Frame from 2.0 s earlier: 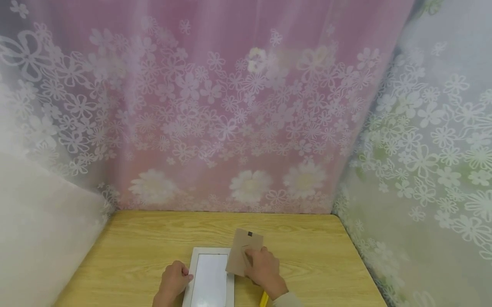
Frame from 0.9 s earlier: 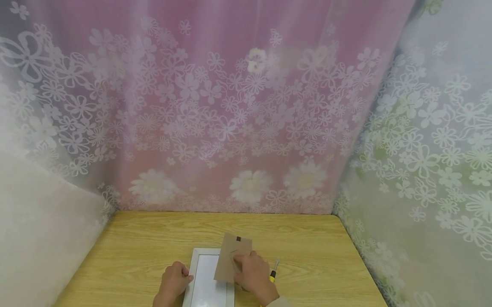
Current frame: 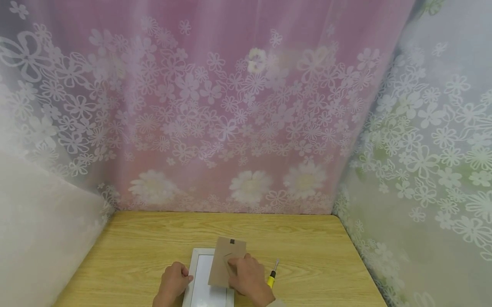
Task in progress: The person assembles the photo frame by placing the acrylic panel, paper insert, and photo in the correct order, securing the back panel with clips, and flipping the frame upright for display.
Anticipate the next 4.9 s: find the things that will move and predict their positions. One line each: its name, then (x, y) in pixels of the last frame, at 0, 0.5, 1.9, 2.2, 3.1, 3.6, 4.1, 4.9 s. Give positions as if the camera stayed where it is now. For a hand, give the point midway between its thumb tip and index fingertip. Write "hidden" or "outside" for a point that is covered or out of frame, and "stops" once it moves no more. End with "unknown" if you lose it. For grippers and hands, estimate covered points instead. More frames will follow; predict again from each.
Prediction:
brown cardboard back panel: (227, 263) (225, 265) (217, 271) (216, 273) (212, 278) stops
right hand: (235, 270) (232, 272) (225, 280) (223, 282) (219, 287) (218, 289) stops

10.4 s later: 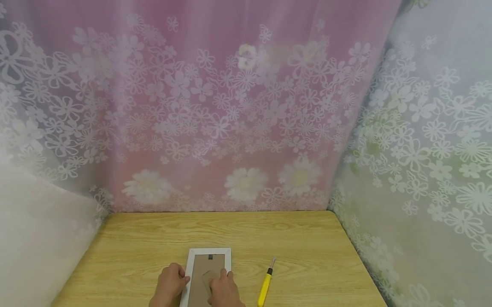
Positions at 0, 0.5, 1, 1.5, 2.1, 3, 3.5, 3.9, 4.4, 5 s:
yellow-handled pry tool: (266, 282) (266, 282) (266, 282) (266, 282) (264, 288) (269, 292) (263, 274) (262, 272) (262, 271) (258, 269)

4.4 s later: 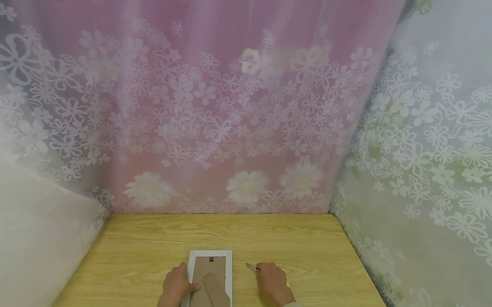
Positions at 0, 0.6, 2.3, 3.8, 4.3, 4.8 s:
yellow-handled pry tool: (264, 274) (260, 271) (245, 275) (245, 273) stops
right hand: (262, 273) (256, 273) (249, 277) (247, 275) (247, 273) (246, 271)

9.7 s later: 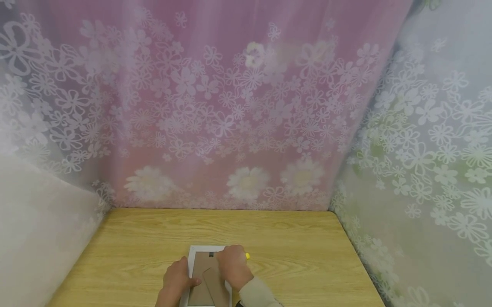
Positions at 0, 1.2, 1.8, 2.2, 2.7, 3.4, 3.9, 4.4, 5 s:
yellow-handled pry tool: (240, 258) (235, 243) (231, 242) stops
right hand: (233, 263) (236, 247) (234, 243) (235, 243) (234, 242) (232, 243) (232, 244) stops

